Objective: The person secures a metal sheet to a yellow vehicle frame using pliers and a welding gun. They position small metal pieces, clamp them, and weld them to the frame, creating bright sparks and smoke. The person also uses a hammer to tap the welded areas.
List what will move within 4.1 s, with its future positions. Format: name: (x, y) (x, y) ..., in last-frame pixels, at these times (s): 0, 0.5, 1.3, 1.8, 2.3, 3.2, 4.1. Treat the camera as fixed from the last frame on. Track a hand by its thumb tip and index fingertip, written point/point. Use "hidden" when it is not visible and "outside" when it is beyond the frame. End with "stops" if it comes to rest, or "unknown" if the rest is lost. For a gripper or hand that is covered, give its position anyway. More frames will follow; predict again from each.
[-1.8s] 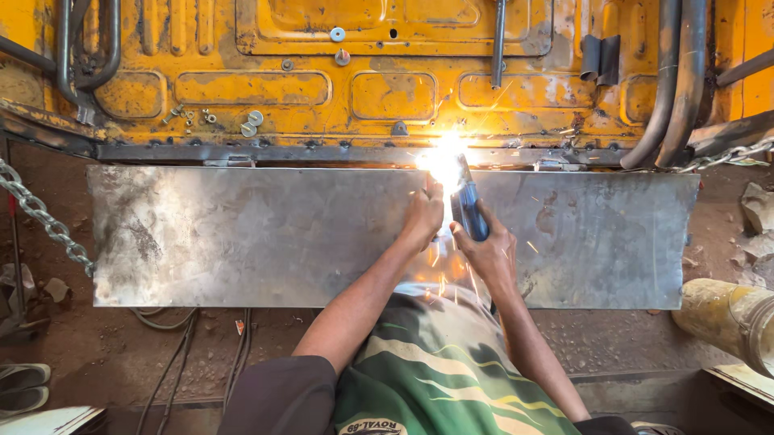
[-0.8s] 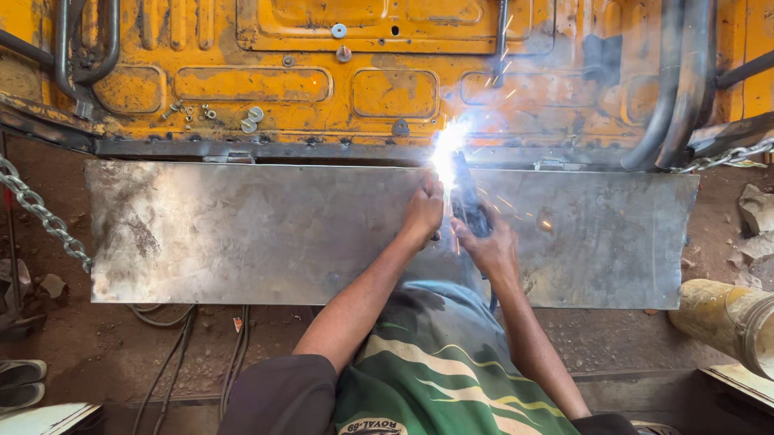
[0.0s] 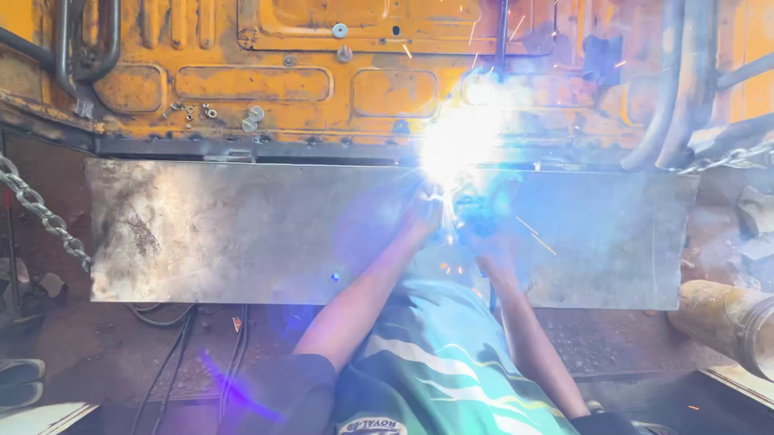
blue welding electrode holder: (472, 205) (592, 249) (547, 205) (532, 193) (535, 214) stops
box of welding electrodes: hidden hidden hidden hidden outside outside (514, 233)
left hand: (442, 192)/(445, 189) (435, 208)/(427, 208) (428, 218)/(400, 199) (344, 88)/(326, 82) outside outside (473, 122)/(464, 113)
right hand: (462, 220)/(486, 198) (577, 249)/(593, 234) (516, 211)/(569, 203) (500, 198)/(558, 184) (558, 208)/(600, 213) (562, 135)/(594, 125) (491, 242)/(493, 223)

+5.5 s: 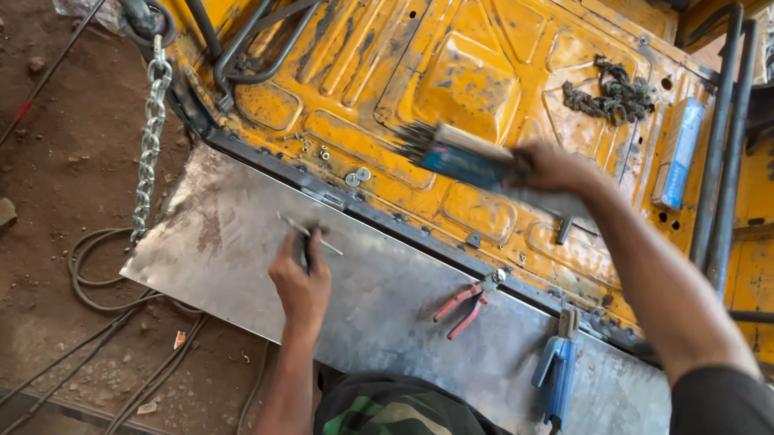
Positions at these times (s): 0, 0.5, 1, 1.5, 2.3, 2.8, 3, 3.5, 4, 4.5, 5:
red-handled pliers: (469, 302) (469, 302) (469, 302) (469, 302) (469, 302) (469, 302) (469, 302) (472, 284) (472, 277) (470, 278) (470, 262)
blue welding electrode holder: (558, 369) (558, 369) (561, 356) (571, 405) (576, 426) (562, 432) outside outside outside outside outside
box of welding electrodes: (472, 161) (422, 104) stops
welding electrode rod: (311, 236) (344, 260) (451, 274) (507, 294) (531, 297) (547, 303) (585, 329) (695, 403) (564, 359) (580, 369) (573, 364)
small bolt with washer: (498, 275) (498, 275) (498, 275) (498, 275) (498, 275) (498, 275) (498, 275) (491, 268) (491, 260) (490, 261) (485, 252)
left hand: (315, 233)/(317, 226) (348, 257)/(353, 240) (457, 284)/(456, 269) (518, 309)/(517, 296) (579, 340)/(577, 318) (586, 346)/(596, 328) (541, 314)/(543, 284) (462, 310)/(466, 276) (466, 304)/(478, 273) (463, 317)/(465, 278) (460, 285)/(464, 269)
right hand: (503, 186)/(518, 170) (538, 181)/(547, 177) (530, 358)/(586, 380) (575, 429)/(560, 400) outside/(566, 420) outside/(560, 434) outside outside outside outside outside

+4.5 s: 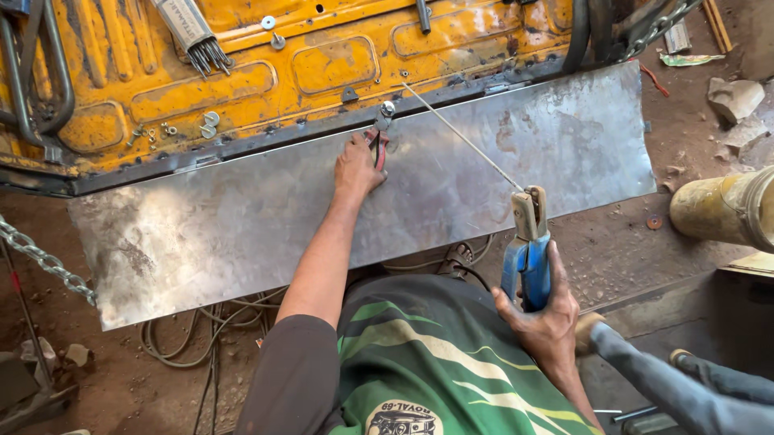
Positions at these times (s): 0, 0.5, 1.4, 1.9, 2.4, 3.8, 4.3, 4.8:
red-handled pliers: (380, 138) (372, 124) (369, 120) (367, 119) (368, 126) hidden hidden (367, 128)
blue welding electrode holder: (528, 256) (504, 247) (490, 247) (489, 249) (480, 246) (472, 241) stops
welding electrode rod: (462, 137) (443, 137) (426, 142) (428, 140) (426, 149) (422, 148) (424, 151) (420, 147)
left hand: (385, 174)/(360, 141) (365, 151)/(358, 135) (368, 144)/(358, 132) (370, 145)/(357, 133) (373, 149)/(358, 132) (378, 131)/(360, 132) (380, 147)/(359, 127) (372, 146)/(357, 131)
right hand: (496, 292)/(556, 242) (476, 286)/(527, 241) (465, 289)/(507, 240) (463, 289)/(505, 240) (459, 287)/(500, 239) (453, 284)/(490, 231) stops

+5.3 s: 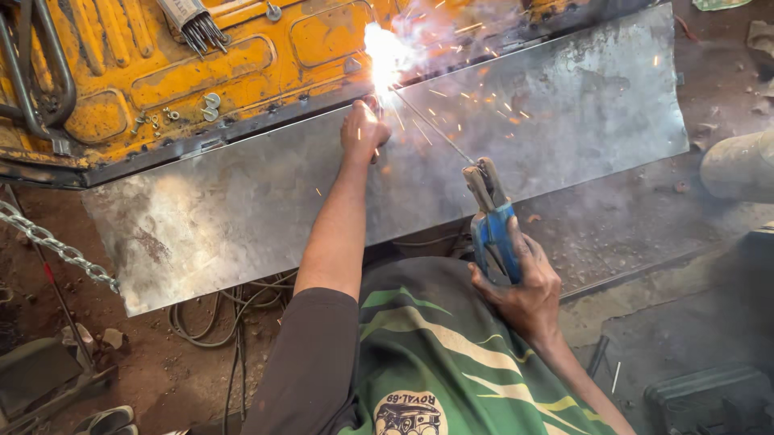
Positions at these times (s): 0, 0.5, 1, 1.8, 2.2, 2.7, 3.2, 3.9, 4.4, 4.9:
red-handled pliers: (376, 106) (375, 105) (370, 106) (363, 107) (360, 112) (359, 116) (357, 115) (363, 110) (360, 102) (361, 100)
blue welding electrode holder: (495, 226) (492, 227) (497, 222) (532, 200) (534, 200) (548, 203) (543, 207) (525, 223) (600, 263) (715, 46)
welding electrode rod: (433, 126) (435, 132) (439, 130) (450, 103) (459, 107) (471, 110) (481, 119) hidden hidden hidden
left hand: (382, 126)/(367, 108) (380, 119)/(369, 111) (379, 130)/(365, 112) (364, 137)/(347, 108) (363, 132)/(346, 103) (365, 130)/(346, 114) (365, 129)/(356, 102) (366, 134)/(351, 105) (361, 133)/(344, 107) (355, 125)/(344, 112)
right hand: (473, 268)/(514, 214) (473, 268)/(512, 215) (478, 267)/(519, 215) (504, 237)/(554, 192) (511, 234)/(554, 190) (532, 227)/(565, 187) (528, 234)/(563, 190) (495, 256)/(539, 202) (582, 240)/(597, 244) (649, 96)/(704, 57)

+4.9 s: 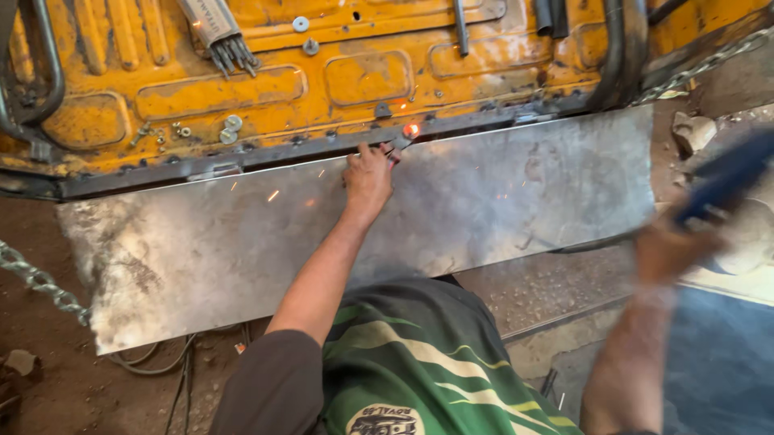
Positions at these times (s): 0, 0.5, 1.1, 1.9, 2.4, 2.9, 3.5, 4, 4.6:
red-handled pliers: (392, 147) (405, 146) (366, 146) (308, 159) (327, 159) (335, 144) (336, 158) (365, 111) (378, 106)
blue welding electrode holder: (726, 181) (548, 134) (547, 139) (546, 146) stops
welding electrode rod: hidden outside (578, 10) stops
short dark metal tube piece: (543, 17) (543, 17) (543, 17) (489, 23) (403, 117) (399, 117) (409, 106) (405, 121) (403, 120)
small bolt with washer: (411, 130) (423, 123) (357, 105) (293, 118) (320, 118) (336, 109) (340, 123) (384, 89) (401, 94)
small triangular metal bracket: (382, 111) (382, 111) (382, 111) (382, 111) (382, 111) (382, 111) (433, 92) stops
left hand: (383, 171)/(373, 156) (401, 175)/(385, 146) (384, 162)/(373, 144) (307, 170)/(318, 153) (348, 168)/(339, 162) (355, 158)/(346, 157) (356, 171)/(344, 169) (360, 130)/(359, 116) (365, 116)/(373, 108)
right hand: (670, 208)/(721, 192) (539, 159)/(552, 130) (519, 35)/(523, 26) (488, 27)/(490, 15) (400, 117)/(390, 107) (395, 127)/(405, 101) (411, 110)/(413, 102) (409, 126)/(410, 120) (408, 126)/(409, 119)

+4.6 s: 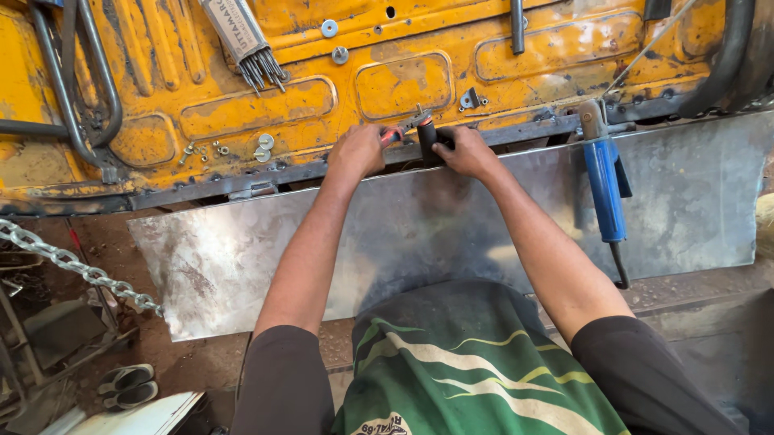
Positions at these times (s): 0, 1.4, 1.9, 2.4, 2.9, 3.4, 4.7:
blue welding electrode holder: (603, 178) (603, 178) (603, 178) (603, 178) (603, 178) (595, 157) (568, 327)
welding electrode rod: (653, 45) (653, 45) (653, 45) (653, 45) (653, 45) (653, 45) (508, 202)
right hand: (434, 147)/(436, 136) (422, 153)/(447, 136) (426, 152)/(447, 139) (426, 152)/(447, 140) (426, 152)/(447, 139) (571, 169)/(626, 152) (529, 355)/(561, 306)

